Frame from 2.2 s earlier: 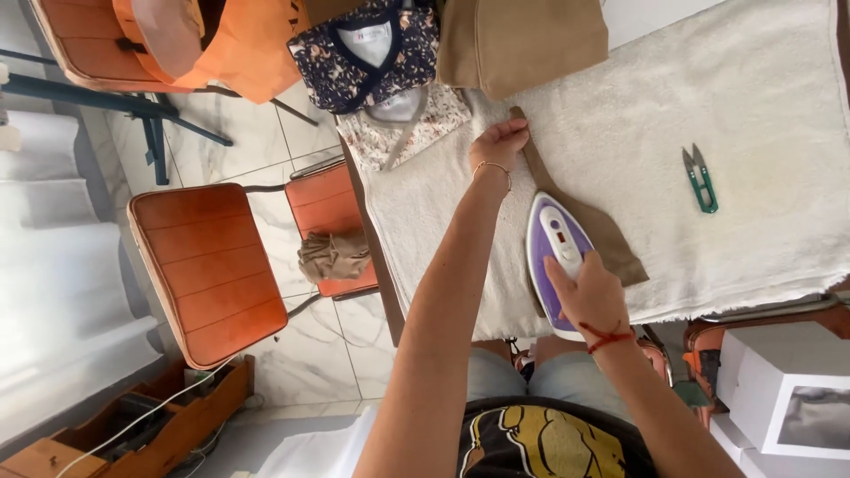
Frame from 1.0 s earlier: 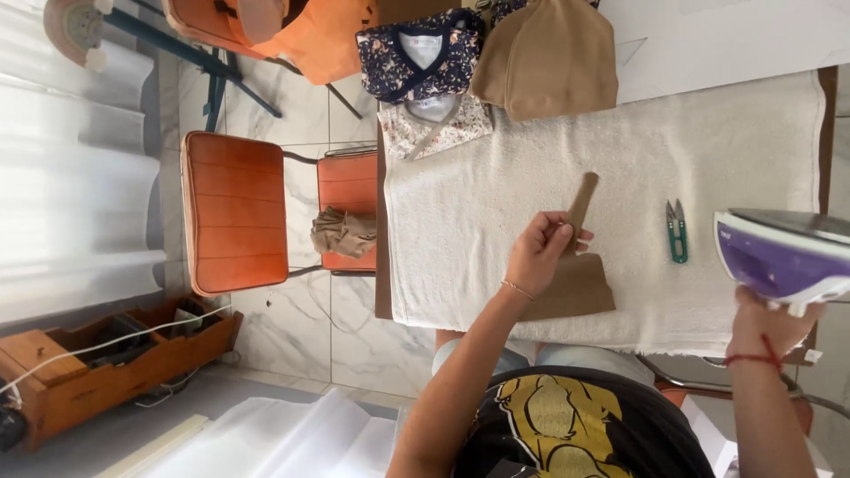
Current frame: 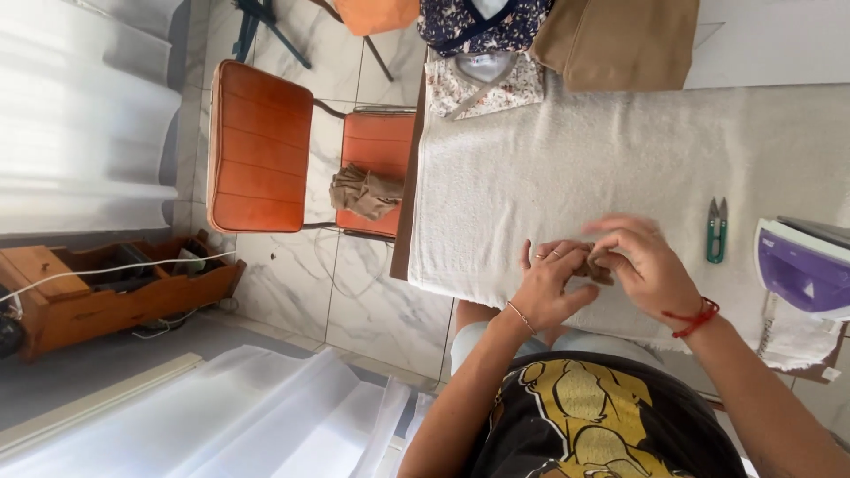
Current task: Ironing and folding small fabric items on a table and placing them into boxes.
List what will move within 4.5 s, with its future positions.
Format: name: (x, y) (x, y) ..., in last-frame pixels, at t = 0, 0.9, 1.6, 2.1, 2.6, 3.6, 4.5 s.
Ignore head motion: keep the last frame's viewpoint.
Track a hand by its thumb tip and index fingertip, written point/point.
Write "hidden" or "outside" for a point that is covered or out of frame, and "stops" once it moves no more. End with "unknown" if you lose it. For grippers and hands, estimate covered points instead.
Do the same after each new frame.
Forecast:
tan knot-top baby hat: (594, 266) (585, 262) (598, 243) (624, 218) (621, 52) stops
stack of folded tan baby pants: (365, 193) (365, 193) (365, 193) (365, 193) (365, 193) (375, 189) (354, 158)
left hand: (590, 283)/(590, 272) (589, 271)/(591, 268) (589, 257)/(594, 244) (567, 226)/(564, 230) (504, 146)/(501, 111) (363, 200)/(349, 186) (353, 179)/(334, 159)
right hand: (598, 256)/(591, 258) (599, 265)/(600, 250) (648, 212)/(636, 221) (713, 170)/(705, 175) unknown

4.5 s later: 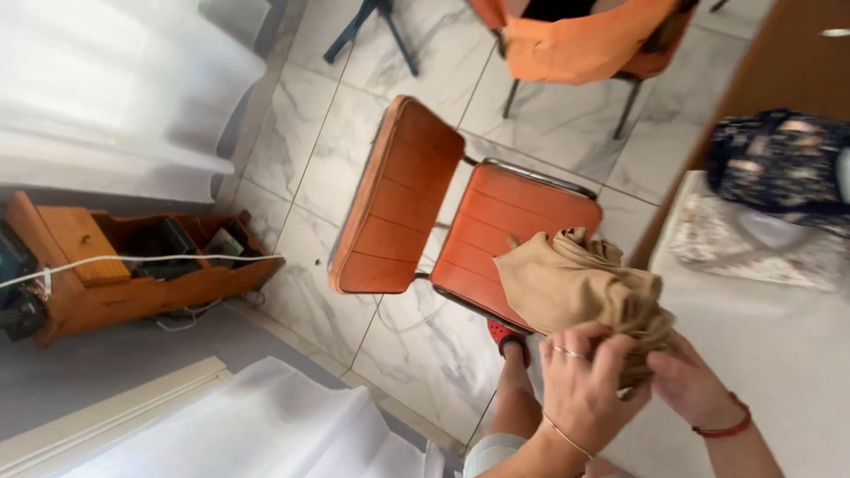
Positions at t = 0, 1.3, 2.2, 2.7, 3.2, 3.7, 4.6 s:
stack of folded tan baby pants: (587, 295) (804, 369) stops
left hand: (644, 373)/(627, 340) (833, 367)/(802, 356) outside outside/(748, 471) outside outside outside
right hand: (649, 356)/(626, 325) outside outside outside outside outside outside

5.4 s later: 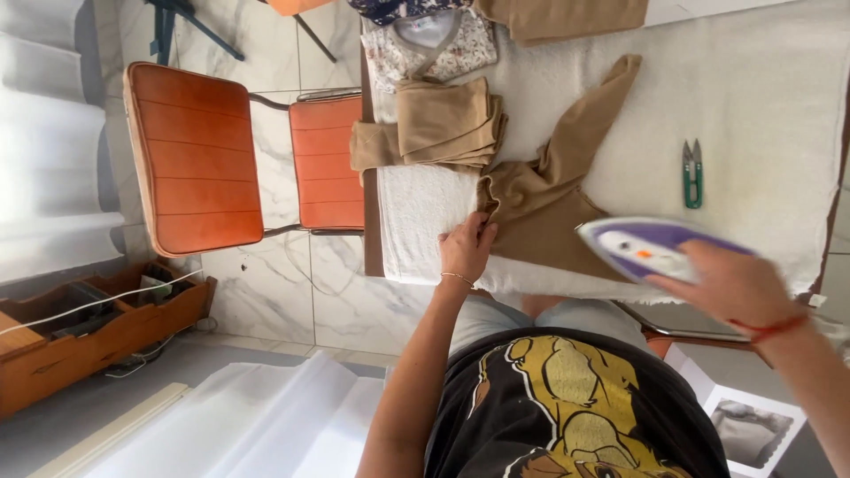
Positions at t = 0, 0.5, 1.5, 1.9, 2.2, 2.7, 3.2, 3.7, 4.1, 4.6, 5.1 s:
purple and white iron: (657, 252) (627, 252) (642, 265) (778, 259) (780, 214) (794, 209) stops
tan baby pants: (551, 206) (553, 200) (562, 204) (565, 204) (582, 210) (598, 219) (638, 237) (690, 274) (618, 285) (578, 280) (550, 323)
left hand: (491, 226)/(485, 226) (486, 225)/(485, 226) (484, 227)/(486, 220) (510, 181)/(492, 185) (513, 194)/(507, 199) (555, 249)/(577, 196) (562, 280)/(623, 220) (564, 344)/(649, 250) (559, 312)/(632, 298) (577, 350)/(538, 330) (433, 318)/(398, 317)
right hand: (648, 276)/(684, 266) (618, 277)/(653, 267) (625, 271)/(661, 276) (770, 244)/(801, 262) (746, 206)/(824, 150) (625, 237)/(636, 217) (704, 271)/(682, 222) (732, 348)/(755, 247) (636, 389)/(637, 308) (589, 320)/(591, 294) (666, 330)/(653, 325)

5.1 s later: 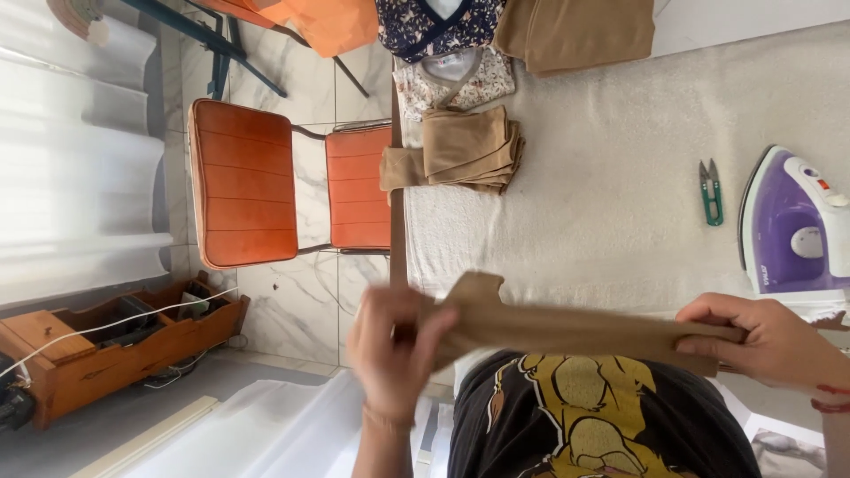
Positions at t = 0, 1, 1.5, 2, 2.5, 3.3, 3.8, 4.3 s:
purple and white iron: (797, 223) (645, 259) (573, 235) (714, 317) (802, 207) (769, 225) hidden hidden
tan baby pants: (564, 329) (537, 245) (520, 250) (552, 245) (568, 249) (485, 236) stops
left hand: (452, 310)/(422, 309) (502, 218)/(502, 193) (487, 212)/(484, 189) (487, 207)/(477, 205) (513, 251)/(491, 240) (439, 214)/(434, 192) (452, 146)/(458, 150) (449, 168)/(453, 159)
right hand: (682, 343)/(670, 339) (651, 279)/(644, 237) (574, 260)/(567, 220) (713, 320)/(740, 288) (809, 241)/(817, 237) (702, 305)/(719, 303) (520, 157)/(529, 136) (507, 161)/(500, 159)

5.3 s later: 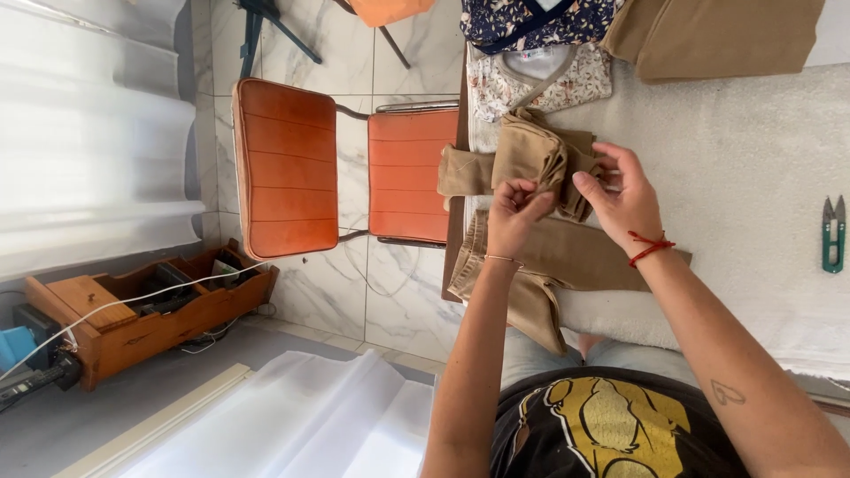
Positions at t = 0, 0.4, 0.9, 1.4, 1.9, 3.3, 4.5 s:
stack of folded tan baby pants: (539, 162) (538, 159) (522, 155) (724, 120) stops
tan baby pants: hidden hidden hidden (556, 162) (624, 191) (657, 106) (550, 264)
tan baby pants: hidden hidden hidden (573, 184) (642, 180) (680, 79) (623, 105)
left hand: (553, 193)/(535, 185) (599, 216)/(548, 166) (541, 185)/(514, 149) (517, 169)/(493, 157) (656, 259)/(655, 250) (675, 145)/(647, 123) (466, 267)/(477, 244)
right hand: (575, 173)/(599, 148) (585, 176)/(575, 165) (626, 135)/(617, 141) (767, 136)/(802, 104) (679, 192)/(643, 162) (688, 124)/(660, 124) (633, 265)/(632, 262)

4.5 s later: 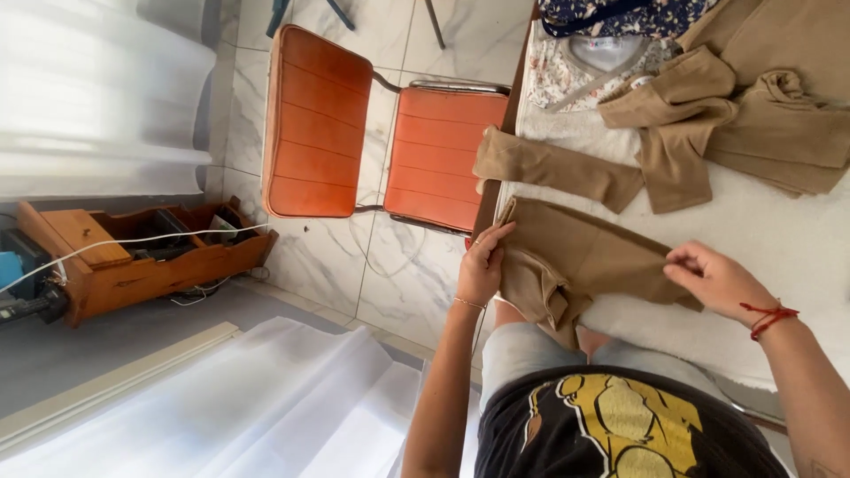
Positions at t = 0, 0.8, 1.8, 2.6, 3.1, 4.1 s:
tan baby pants: (639, 245) (639, 245) (558, 325) hidden hidden hidden
tan baby pants: (578, 259) (618, 150) (606, 134) (606, 134) (606, 134) (611, 130)
left hand: (496, 248)/(511, 226) (497, 146)/(493, 101) (528, 326)/(563, 314) (725, 423)/(738, 412) (812, 388)/(815, 368) (552, 122)/(520, 94)
right hand: (668, 269)/(665, 267) (781, 166)/(802, 143) (551, 334)/(565, 300) unknown

